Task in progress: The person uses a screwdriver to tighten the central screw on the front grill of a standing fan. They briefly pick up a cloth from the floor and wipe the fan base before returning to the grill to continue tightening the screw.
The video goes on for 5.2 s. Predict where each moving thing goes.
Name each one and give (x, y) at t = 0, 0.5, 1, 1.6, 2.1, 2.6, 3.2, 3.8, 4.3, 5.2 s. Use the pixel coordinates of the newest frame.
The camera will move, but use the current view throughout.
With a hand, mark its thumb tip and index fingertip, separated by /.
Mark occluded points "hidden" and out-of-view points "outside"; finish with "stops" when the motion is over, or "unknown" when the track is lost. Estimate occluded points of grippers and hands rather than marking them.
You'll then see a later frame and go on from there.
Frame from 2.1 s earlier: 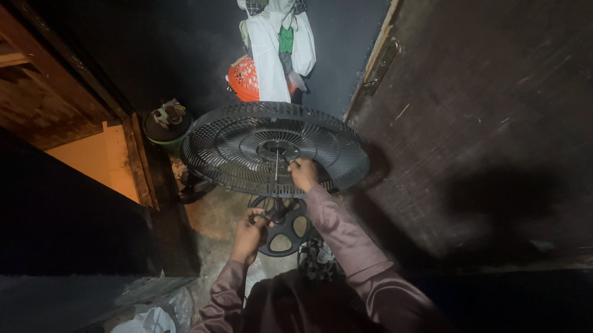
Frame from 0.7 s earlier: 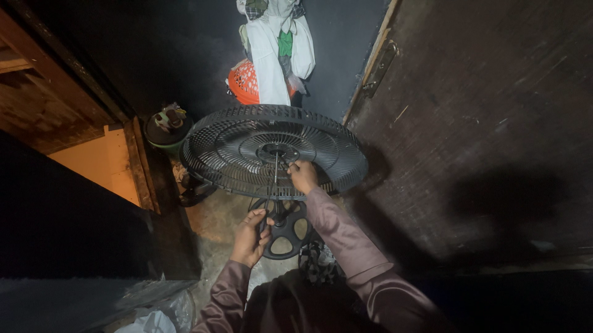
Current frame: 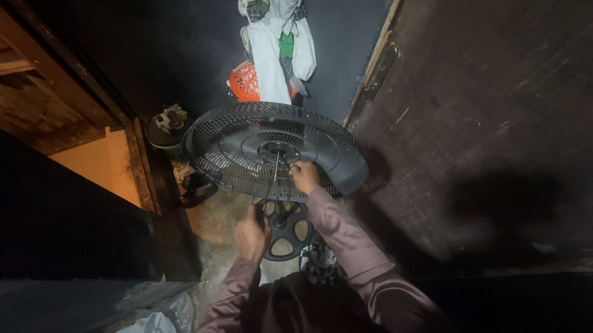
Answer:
left hand: (264, 217)/(260, 209) (266, 216)/(268, 207) (265, 218)/(261, 206) (267, 211)/(275, 207) (268, 212)/(266, 206) (269, 209)/(272, 206) (265, 213)/(272, 207) (262, 216)/(268, 203) stops

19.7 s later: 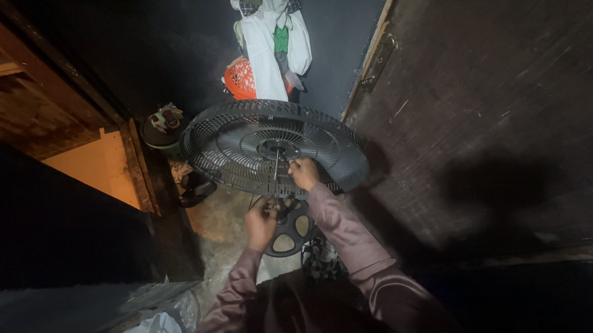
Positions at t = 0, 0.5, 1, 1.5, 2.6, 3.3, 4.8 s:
black-handled screwdriver: (271, 199) (271, 198) (268, 203) (249, 226) (250, 191) (263, 177) (275, 205)
black standing fan: (275, 149) (275, 151) (278, 154) (291, 161) stops
left hand: (275, 207)/(271, 195) (272, 202)/(276, 197) (269, 211)/(267, 205) (258, 228)/(257, 225) (259, 195)/(256, 192) (271, 193)/(268, 189) (273, 209)/(282, 217)
right hand: (290, 162)/(291, 171) (290, 163)/(291, 173) (291, 163)/(292, 173) (286, 197)/(284, 191) (264, 196)/(262, 184) (280, 188)/(276, 188) (295, 167)/(290, 164)

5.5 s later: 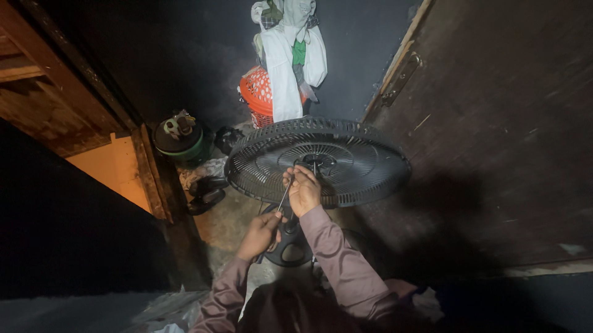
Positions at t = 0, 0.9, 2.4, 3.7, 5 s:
black-handled screwdriver: (278, 212) (277, 209) (272, 211) (273, 212) (274, 199)
left hand: (278, 213)/(285, 222) (278, 211)/(285, 220) (274, 213)/(277, 223) (274, 214)/(278, 224) (276, 203)/(283, 206)

